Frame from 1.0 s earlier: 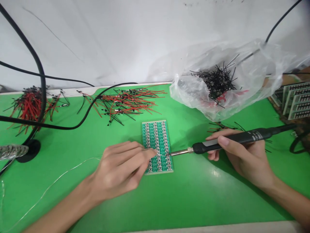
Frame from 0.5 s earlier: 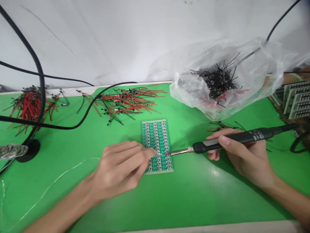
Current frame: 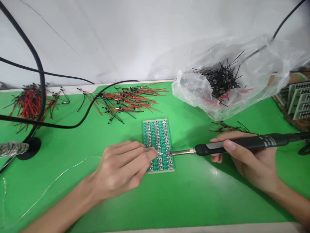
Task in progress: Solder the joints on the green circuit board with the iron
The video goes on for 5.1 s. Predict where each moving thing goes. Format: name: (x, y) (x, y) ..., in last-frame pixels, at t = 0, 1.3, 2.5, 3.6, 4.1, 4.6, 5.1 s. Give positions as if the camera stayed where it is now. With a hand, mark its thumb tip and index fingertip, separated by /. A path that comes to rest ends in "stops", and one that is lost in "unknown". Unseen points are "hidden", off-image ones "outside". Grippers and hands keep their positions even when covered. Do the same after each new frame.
black soldering iron: (232, 145) (239, 151) (245, 153) (237, 148) (236, 150) stops
thin silver solder wire: (80, 162) (69, 171) (60, 175) (71, 175) (76, 175) (76, 173) (78, 171)
left hand: (151, 159)/(155, 156) (150, 186)/(158, 178) (137, 164)/(144, 165) (142, 161)/(141, 162) (145, 168)/(148, 168) stops
right hand: (223, 143)/(214, 140) (221, 150)/(215, 146) (232, 148)/(222, 147) (228, 145)/(217, 143) (226, 148)/(215, 145) (224, 147)/(215, 145) (223, 146)/(215, 145)

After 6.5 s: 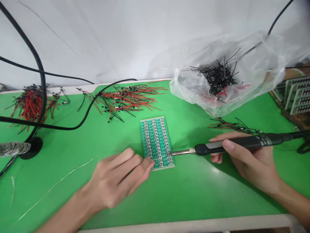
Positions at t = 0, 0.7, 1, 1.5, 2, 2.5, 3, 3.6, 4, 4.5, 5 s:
thin silver solder wire: (79, 167) (80, 167) (80, 166) (81, 167) (81, 166) (82, 166) (83, 166) (84, 165) (86, 164) stops
left hand: (146, 163)/(148, 162) (146, 164)/(148, 162) (146, 164)/(148, 161) (146, 163)/(149, 162) (146, 163)/(148, 162) (146, 164)/(149, 162) (146, 164)/(149, 163) (147, 165)/(149, 163) (146, 166)/(150, 163) (146, 169)/(151, 163) (147, 169)/(150, 165)

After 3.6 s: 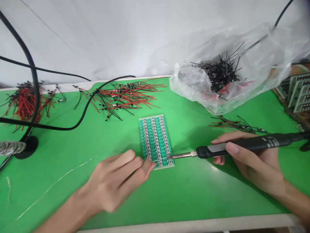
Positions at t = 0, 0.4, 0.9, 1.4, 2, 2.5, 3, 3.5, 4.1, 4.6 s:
left hand: (145, 165)/(148, 163) (145, 165)/(149, 163) (145, 169)/(150, 163) (146, 169)/(149, 164) (148, 167)/(151, 162) (143, 163)/(146, 158) stops

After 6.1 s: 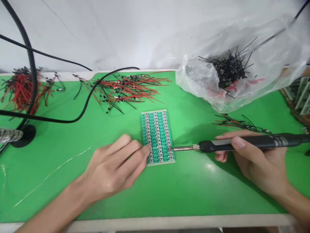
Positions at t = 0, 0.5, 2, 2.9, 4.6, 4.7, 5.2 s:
thin silver solder wire: (76, 155) (76, 155) (79, 158) (82, 156) (83, 155) (82, 154) (79, 154)
left hand: (143, 155)/(148, 150) (144, 155)/(147, 150) (134, 167)/(148, 162) (135, 172)/(149, 159) (138, 170)/(151, 161) (136, 170)/(149, 158) (136, 161)/(146, 152)
right hand: (231, 140)/(220, 138) (231, 141)/(220, 139) (234, 145)/(221, 142) (234, 143)/(223, 142) (233, 141)/(223, 141) (237, 140)/(226, 141) (234, 135)/(223, 135)

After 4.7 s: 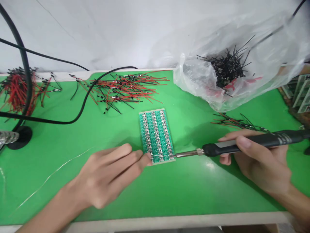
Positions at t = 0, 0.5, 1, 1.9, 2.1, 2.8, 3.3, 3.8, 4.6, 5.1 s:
black soldering iron: (241, 144) (240, 138) (237, 140) (235, 139) stops
thin silver solder wire: (78, 156) (76, 156) (76, 156) (78, 156) (79, 156) (78, 157) (77, 157) (76, 157) (74, 159) (72, 159)
left hand: (134, 170)/(148, 158) (134, 162)/(145, 152) (135, 163)/(146, 153) (136, 165)/(146, 154) (137, 164)/(146, 154) (136, 161)/(146, 152) (139, 157)/(146, 151) (139, 159)/(145, 151) stops
right hand: (236, 139)/(225, 141) (232, 134)/(221, 134) (229, 136)/(219, 136) (225, 134)/(217, 138) (224, 134)/(217, 140) (227, 133)/(218, 140) (225, 133)/(216, 138) (222, 131)/(218, 140) (224, 133)/(216, 140) (224, 134)/(216, 142)

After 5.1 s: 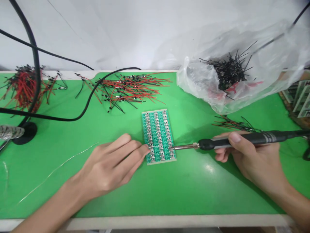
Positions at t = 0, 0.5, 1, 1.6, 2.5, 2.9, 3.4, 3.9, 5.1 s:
black soldering iron: (234, 140) (235, 140) (239, 139) (235, 139) (236, 138) (234, 140) (233, 141) (232, 142) (238, 150)
left hand: (141, 155)/(145, 149) (140, 154)/(143, 149) (138, 153)/(142, 147) (134, 151)/(143, 144) (136, 151)/(143, 144) (136, 151)/(144, 144) (137, 150)/(144, 144) (136, 151)/(144, 144) (137, 164)/(147, 160)
right hand: (225, 136)/(217, 143) (226, 135)/(217, 142) (231, 133)/(223, 141) (227, 134)/(218, 140) (229, 133)/(218, 140) (226, 135)/(216, 139) (225, 136)/(217, 140) (224, 137)/(215, 144) (232, 148)/(220, 147)

